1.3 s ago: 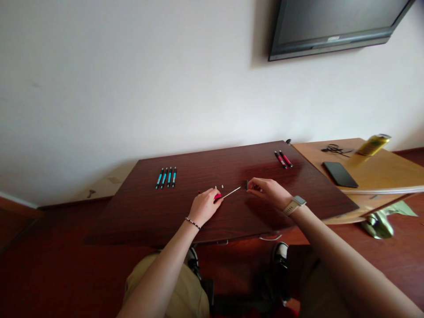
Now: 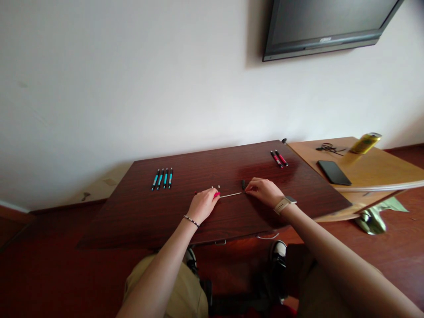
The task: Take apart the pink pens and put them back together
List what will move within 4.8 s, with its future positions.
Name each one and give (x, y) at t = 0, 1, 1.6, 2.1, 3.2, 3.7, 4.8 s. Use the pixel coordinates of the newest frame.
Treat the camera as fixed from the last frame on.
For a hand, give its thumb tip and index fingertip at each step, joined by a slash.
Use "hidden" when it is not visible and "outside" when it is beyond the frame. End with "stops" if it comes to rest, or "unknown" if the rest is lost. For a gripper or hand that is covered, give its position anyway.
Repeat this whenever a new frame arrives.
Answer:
pink pen barrel: (216, 195) (220, 194) (214, 196) (214, 197) (225, 197) stops
left hand: (218, 197)/(217, 198) (223, 196)/(221, 197) (218, 198)/(216, 198) (217, 198)/(215, 200) (230, 198)/(225, 199) (228, 197)/(224, 199) (231, 195)/(228, 196)
right hand: (248, 191)/(248, 193) (243, 192)/(242, 194) (245, 190)/(245, 192) (245, 190)/(244, 192) (235, 190)/(236, 194) (238, 190)/(239, 193) (234, 191)/(230, 190)

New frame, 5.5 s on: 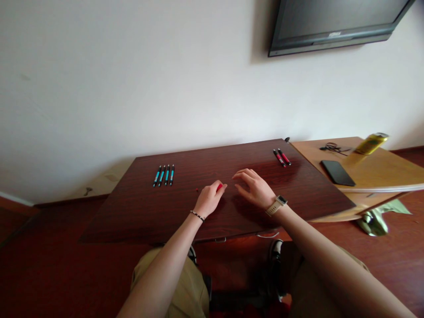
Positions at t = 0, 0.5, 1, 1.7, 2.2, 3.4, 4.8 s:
pink pen barrel: (219, 187) (214, 185) (207, 184) (219, 189) (222, 186) (230, 182) (224, 186)
left hand: (226, 186)/(223, 193) (225, 182)/(222, 192) (217, 179)/(215, 190) (222, 179)/(226, 184) (221, 179)/(228, 181) (198, 183)/(206, 185) (212, 194)/(212, 200)
right hand: (238, 186)/(232, 181) (232, 193)/(228, 191) (213, 209)/(213, 207) (216, 201)/(217, 192) (224, 193)/(223, 189) (236, 189)/(236, 185) (245, 186)/(241, 174)

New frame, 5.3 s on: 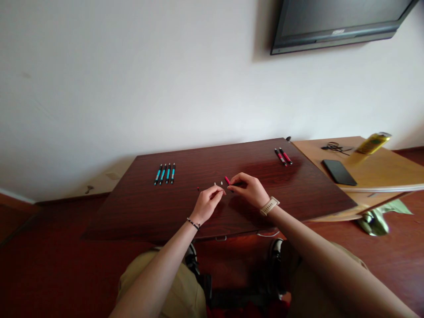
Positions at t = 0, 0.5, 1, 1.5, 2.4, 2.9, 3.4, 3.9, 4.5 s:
black pen section: (233, 185) (231, 185) (229, 187) (230, 185) (226, 189) stops
small pen clicker piece: hidden hidden hidden hidden hidden (251, 181) (235, 183) (234, 184) (232, 186)
left hand: (223, 193)/(225, 196) (222, 192)/(227, 191) (223, 194)/(226, 188) (224, 191)/(224, 190) (223, 192)/(222, 193) (223, 192)/(222, 193) (223, 191)/(222, 191) stops
right hand: (230, 188)/(231, 185) (233, 188)/(229, 178) (231, 191)/(227, 181) (232, 189)/(229, 180) (252, 178)/(245, 171) (254, 183)/(252, 181) (238, 185)/(238, 183) (236, 185)/(237, 184) (234, 186)/(235, 190)

